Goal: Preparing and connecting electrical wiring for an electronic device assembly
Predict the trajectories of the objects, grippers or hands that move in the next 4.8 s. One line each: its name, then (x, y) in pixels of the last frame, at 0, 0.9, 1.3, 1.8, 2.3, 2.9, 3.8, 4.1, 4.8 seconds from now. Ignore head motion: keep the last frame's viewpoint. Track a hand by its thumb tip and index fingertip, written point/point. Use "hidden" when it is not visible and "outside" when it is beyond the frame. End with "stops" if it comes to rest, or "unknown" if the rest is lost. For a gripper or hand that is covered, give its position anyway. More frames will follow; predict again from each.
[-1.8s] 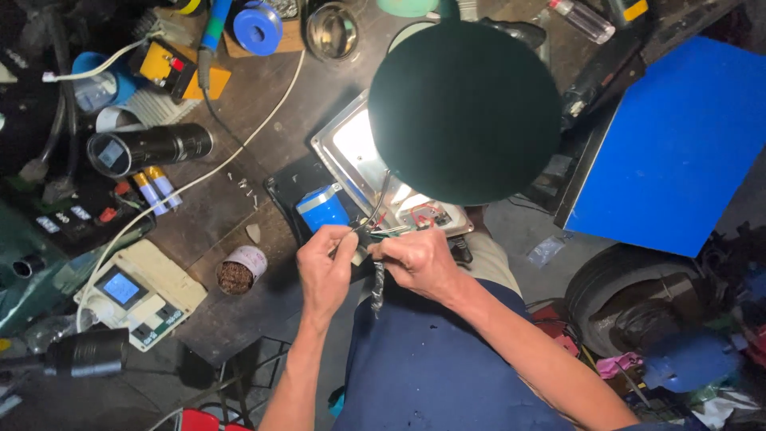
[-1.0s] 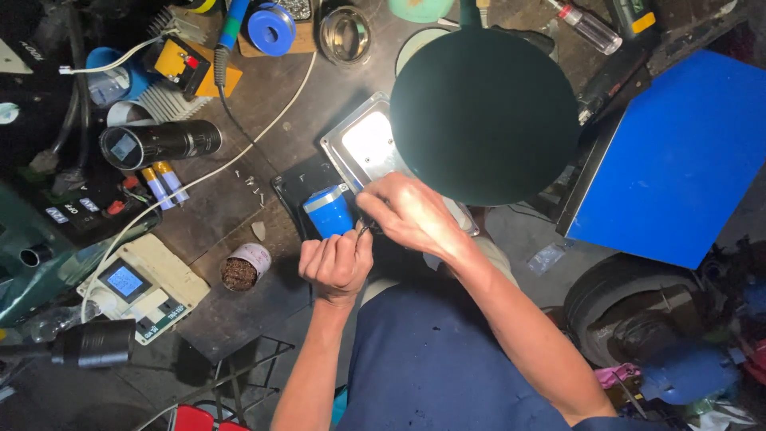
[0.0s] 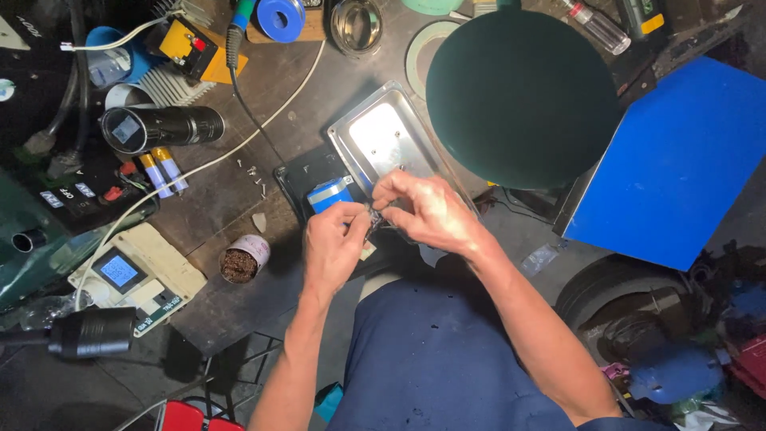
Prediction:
black electrical tape strip: (373, 219) (370, 204) (375, 219) (378, 221) (361, 223) (367, 216) (355, 244) (365, 256) (365, 219)
left hand: (363, 218)/(369, 217) (363, 214)/(358, 198) (357, 229)/(373, 231) (371, 216)/(371, 226) (365, 221)/(367, 228) (363, 215)/(361, 233) (365, 217)/(372, 213) (369, 227)/(376, 227) (371, 223)/(369, 215)
right hand: (387, 211)/(377, 200) (378, 215)/(379, 208) (376, 207)/(376, 212) (377, 213)/(375, 217) (376, 213)/(381, 219) (372, 217)/(387, 220) (376, 213)/(390, 219) (373, 213)/(387, 221) (376, 208)/(379, 214)

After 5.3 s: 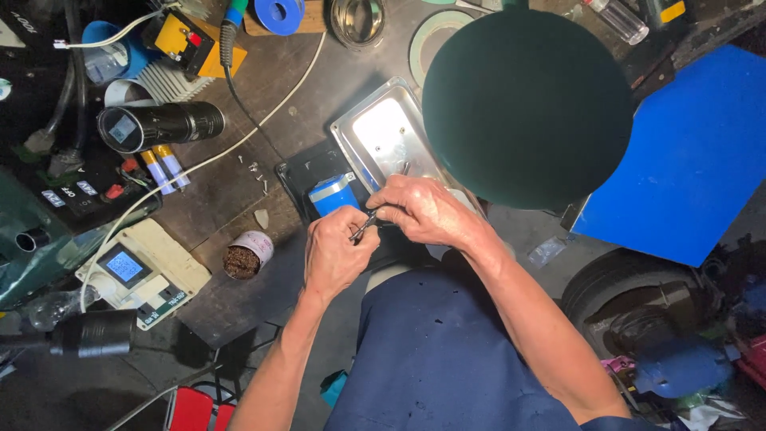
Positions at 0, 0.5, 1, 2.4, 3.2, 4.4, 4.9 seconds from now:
black electrical tape strip: (363, 229) (366, 216) (359, 216) (351, 210) (357, 218) (366, 226) (367, 228)
left hand: (367, 230)/(368, 233) (368, 211)/(359, 228) (360, 228)/(335, 194) (342, 210)/(337, 233) (369, 213)/(367, 219) (372, 233)/(371, 238) (366, 227)/(366, 224)
right hand: (376, 212)/(374, 212) (371, 214)/(390, 220) (377, 217)/(388, 225) (376, 218)/(392, 221) (382, 220)/(390, 222) (369, 213)/(383, 223) (370, 216)/(370, 221)

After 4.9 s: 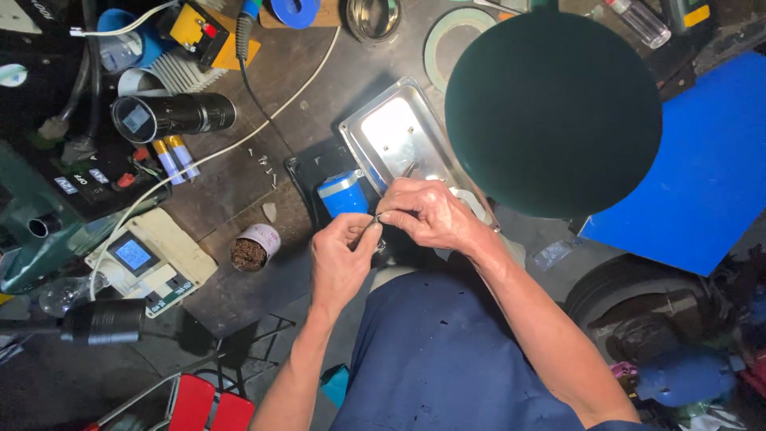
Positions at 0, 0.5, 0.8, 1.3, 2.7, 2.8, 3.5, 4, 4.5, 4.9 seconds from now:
black electrical tape strip: (376, 227) (371, 222) (366, 231) (359, 223) (392, 262) (395, 262) (356, 217) (374, 227) (365, 233) (373, 236)
left hand: (374, 226)/(375, 223) (369, 220)/(372, 220) (381, 242)/(350, 208) (366, 230)/(343, 205) (374, 242)/(377, 235) (376, 243)/(378, 233) (346, 221)/(356, 214) (362, 232)/(370, 226) (371, 228)/(373, 227) (369, 233)/(372, 230)
right hand: (379, 215)/(379, 220) (377, 220)/(381, 223) (375, 227)/(375, 221) (374, 225)/(378, 221) (401, 234)/(389, 252) (390, 232)/(381, 245) (395, 263)/(397, 267) (383, 237)/(380, 244) (384, 246)/(394, 261) (375, 234)/(375, 226)

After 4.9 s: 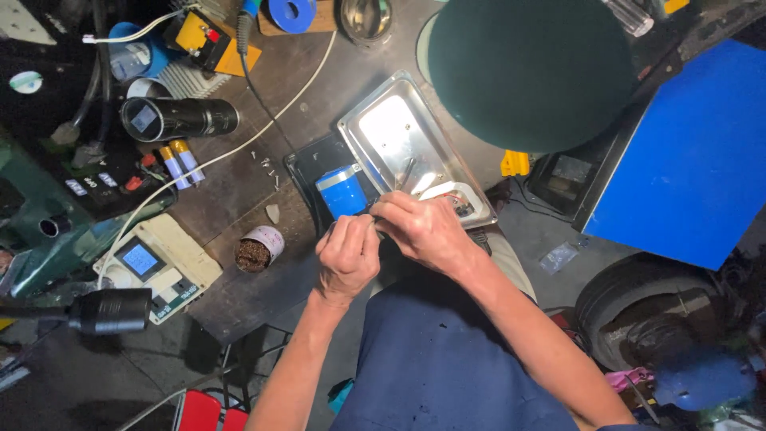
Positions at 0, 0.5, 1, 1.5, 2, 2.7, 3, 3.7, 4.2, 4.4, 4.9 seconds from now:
black electrical tape strip: (375, 225) (366, 217) (359, 213) (373, 233) (365, 234) (373, 232) (373, 235) (355, 233) (361, 238) (366, 240) (369, 241)
left hand: (370, 222)/(374, 220) (367, 210)/(367, 210) (366, 229)/(338, 198) (364, 234)/(370, 247) (357, 238)/(352, 229) (367, 236)/(373, 236) (364, 244)/(372, 242) (365, 233)/(367, 225) (365, 235)/(373, 232) (353, 235)/(360, 233) (353, 231)/(360, 233)
right hand: (376, 221)/(377, 214) (380, 215)/(382, 213) (376, 224)/(376, 219) (367, 219)/(369, 219) (387, 230)/(385, 223) (372, 231)/(375, 233) (376, 236)/(393, 230) (376, 233)/(372, 223) (367, 236)/(368, 232) (368, 236)/(376, 243) (376, 243)/(386, 250)

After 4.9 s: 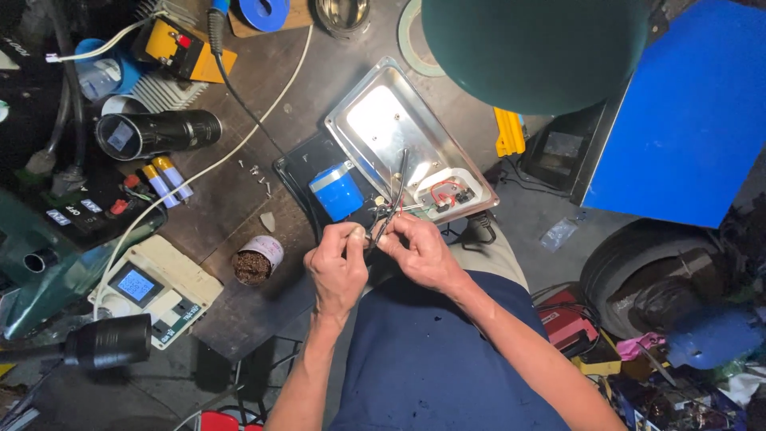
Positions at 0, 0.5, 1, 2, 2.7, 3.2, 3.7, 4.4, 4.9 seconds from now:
black electrical tape strip: (371, 239) (362, 231) (371, 248) (370, 234) (355, 237) (363, 232) (370, 228) (366, 229) (376, 234)
bundle of device wires: (387, 219) (381, 221) (380, 219) (378, 216) (379, 216) (371, 219) (369, 214) (374, 217) (375, 219)
left hand: (353, 230)/(360, 232) (355, 237)/(353, 234) (370, 234)/(373, 231) (361, 233)/(371, 230) (366, 231)/(365, 232) (356, 224)/(360, 232) (362, 228)/(372, 237) (356, 227)/(366, 238) (363, 233)/(371, 229)
right hand: (378, 241)/(390, 246) (377, 239)/(380, 235) (378, 222)/(369, 219) (378, 239)/(375, 240) (373, 250)/(371, 242) (377, 222)/(375, 219) (380, 222)/(375, 220) (374, 227)/(375, 222) (371, 226)/(384, 224)

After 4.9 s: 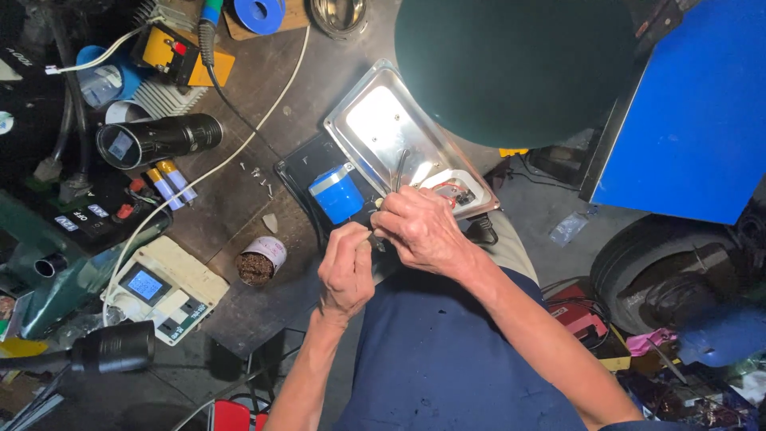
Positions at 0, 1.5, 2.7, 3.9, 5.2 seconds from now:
bundle of device wires: (373, 224) (376, 216) (397, 227) (396, 238) (391, 238)
left hand: (361, 239)/(370, 234) (353, 221)/(359, 231) (390, 242)/(402, 236) (393, 248)/(398, 249) (388, 246)/(393, 249)
right hand: (370, 231)/(382, 228) (386, 278)/(397, 292) (408, 253)/(404, 247) (409, 253)/(408, 248) (397, 253)/(395, 249)

